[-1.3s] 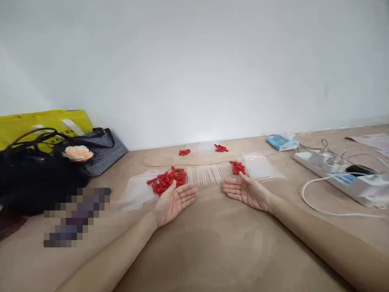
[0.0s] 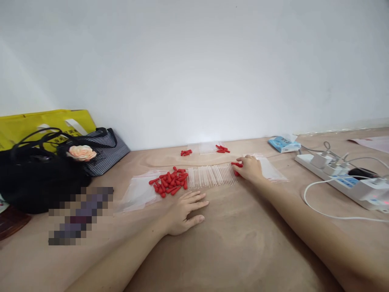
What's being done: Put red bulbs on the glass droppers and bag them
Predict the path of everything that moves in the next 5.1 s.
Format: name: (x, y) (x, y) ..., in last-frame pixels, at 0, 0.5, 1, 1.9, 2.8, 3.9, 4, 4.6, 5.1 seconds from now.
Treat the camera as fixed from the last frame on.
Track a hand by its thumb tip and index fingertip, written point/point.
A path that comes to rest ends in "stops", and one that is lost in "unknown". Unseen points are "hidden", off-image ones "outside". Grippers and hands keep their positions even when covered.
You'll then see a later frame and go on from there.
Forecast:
red rubber bulb: (238, 165) (212, 180) (200, 197) (202, 194) (201, 190) (201, 198) (202, 199) (203, 200) (203, 196)
clear glass dropper tube: hidden hidden hidden (219, 175) (212, 188) (210, 197) (210, 197) (211, 199) (213, 195)
left hand: (203, 218)/(210, 203) (203, 202)/(206, 186) (202, 198)/(205, 197) (203, 195)/(206, 195) (202, 193)/(205, 190) (205, 197)/(205, 200) (205, 198)/(205, 201) (207, 200)/(207, 203) (207, 200)/(207, 196)
right hand: (235, 165)/(237, 162) (218, 179)/(215, 178) (219, 173)/(221, 174) (220, 172)/(223, 175) (225, 191)/(214, 187) (223, 195)/(211, 194) (223, 194)/(211, 195) (219, 197)/(211, 198) (222, 194)/(213, 193)

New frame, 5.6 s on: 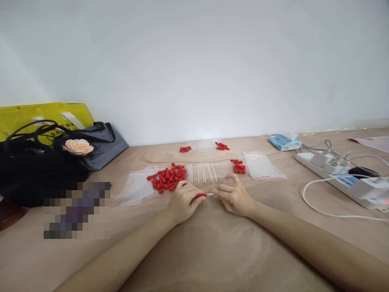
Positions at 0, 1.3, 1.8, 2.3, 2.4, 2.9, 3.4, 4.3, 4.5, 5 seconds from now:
red rubber bulb: (201, 195) (244, 163) stops
clear glass dropper tube: (211, 195) hidden (247, 172) stops
red rubber bulb: hidden hidden (215, 191) (222, 191) (223, 190) (223, 192) (223, 193) (215, 191) (216, 191) (215, 195)
clear glass dropper tube: hidden hidden hidden hidden hidden (199, 177) (205, 196) (206, 192) (207, 192) (208, 195)
left hand: (205, 197)/(205, 198) (199, 192)/(201, 191) (200, 171)/(196, 172) (200, 169)/(192, 168) (200, 170)/(193, 168) (200, 180)/(199, 182) (199, 197)/(200, 195) (202, 192)/(205, 194) (202, 193)/(206, 195) (204, 195)/(207, 199)
right hand: (219, 194)/(211, 195) (240, 165)/(240, 167) (219, 194)/(209, 190) (223, 194)/(223, 191) (225, 193)/(224, 190) (223, 196)/(220, 195) (223, 197)/(219, 195) (214, 194)/(215, 194) (214, 194)/(212, 194) (213, 198)/(212, 198)

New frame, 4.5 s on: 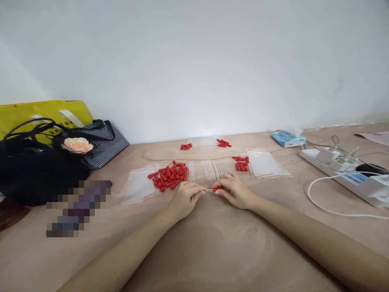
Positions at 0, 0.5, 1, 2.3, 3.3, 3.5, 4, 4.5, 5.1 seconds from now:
red rubber bulb: (218, 189) (217, 193) (216, 192) (221, 194) (220, 189) (220, 184) (240, 148) (249, 160) (250, 161)
clear glass dropper tube: (208, 191) (210, 194) (209, 193) (209, 193) (209, 192) (208, 188) (244, 162) (252, 171) (253, 174)
left hand: (204, 191)/(208, 193) (206, 194)/(209, 197) (207, 194)/(210, 195) (204, 193)/(205, 195) (204, 191)/(205, 195) (203, 189)/(204, 194) (203, 190)/(204, 186) (202, 191)/(202, 192) (205, 171)/(200, 171)
right hand: (216, 192)/(214, 192) (215, 197)/(214, 197) (212, 195)/(213, 196) (215, 196)/(215, 196) (216, 192)/(216, 192) (215, 190)/(215, 184) (239, 154)/(237, 152) (250, 161)/(251, 160) (237, 157)/(238, 159)

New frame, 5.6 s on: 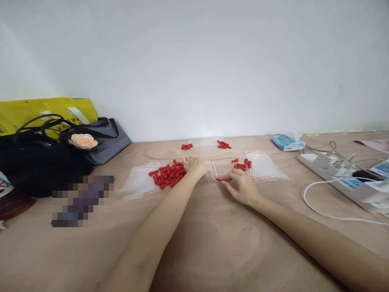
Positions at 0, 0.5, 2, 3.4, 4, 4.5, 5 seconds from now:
red rubber bulb: (221, 180) (219, 185) (216, 188) (219, 192) stops
clear glass dropper tube: hidden (203, 165) (206, 189) (210, 193) stops
left hand: (207, 168)/(199, 164) (204, 167)/(202, 169) (202, 189)/(202, 191) (206, 193)/(207, 195) stops
right hand: (225, 182)/(224, 183) (222, 187)/(220, 186) (216, 189)/(212, 188) (215, 197)/(212, 197) (213, 196)/(210, 196) (217, 193)/(213, 191) (214, 193)/(211, 192)

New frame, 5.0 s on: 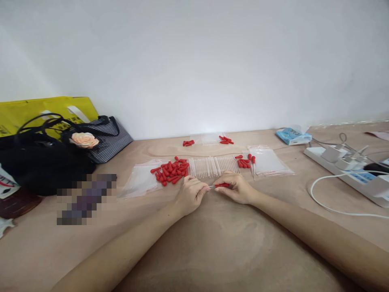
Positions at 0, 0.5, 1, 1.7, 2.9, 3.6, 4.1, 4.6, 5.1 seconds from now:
red rubber bulb: (221, 186) (225, 182) (222, 173) (254, 153) (253, 159) stops
clear glass dropper tube: (211, 187) (212, 185) (211, 179) (256, 166) (256, 169) stops
clear glass dropper tube: hidden hidden hidden hidden hidden (205, 166) (208, 186) (210, 184) (212, 184)
left hand: (208, 187)/(208, 193) (207, 187)/(208, 188) (207, 183)/(206, 191) (209, 190)/(211, 189) (207, 169)/(201, 168) (207, 165)/(202, 166) (200, 189)/(197, 190) (206, 185)/(204, 188) (209, 184)/(208, 187)
right hand: (216, 190)/(213, 188) (220, 186)/(220, 185) (219, 180)/(217, 173) (250, 156)/(252, 152) (221, 191)/(221, 189) (221, 192)/(221, 187) (223, 188)/(219, 185) (223, 184)/(221, 185) (220, 184)/(219, 185)

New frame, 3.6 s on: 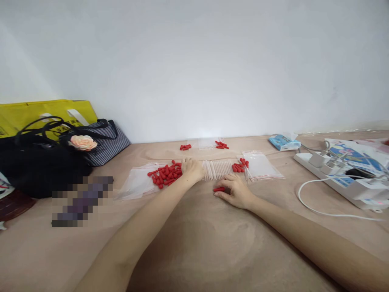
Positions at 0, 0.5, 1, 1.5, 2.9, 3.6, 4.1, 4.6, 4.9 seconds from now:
red rubber bulb: (218, 189) (218, 189) (218, 185) (216, 185) (216, 188) (216, 190) (216, 189) (217, 183) (219, 175)
clear glass dropper tube: (201, 170) (203, 189) (205, 188) (207, 187) (209, 189) (209, 190) (209, 189) (208, 186) (210, 183)
left hand: (203, 169)/(198, 170) (196, 192)/(193, 193) (202, 188)/(199, 191) (204, 188)/(204, 190) (207, 190)/(207, 194) (206, 190)/(205, 196) (206, 190)/(206, 194) (206, 188)/(205, 193) (206, 186)/(207, 190)
right hand: (216, 195)/(215, 190) (217, 191)/(214, 188) (217, 187)/(216, 188) (215, 188)/(214, 188) (213, 193)/(210, 191) (212, 194)/(212, 192) (213, 192)/(212, 191) (213, 191)/(213, 180) (214, 179)/(212, 173)

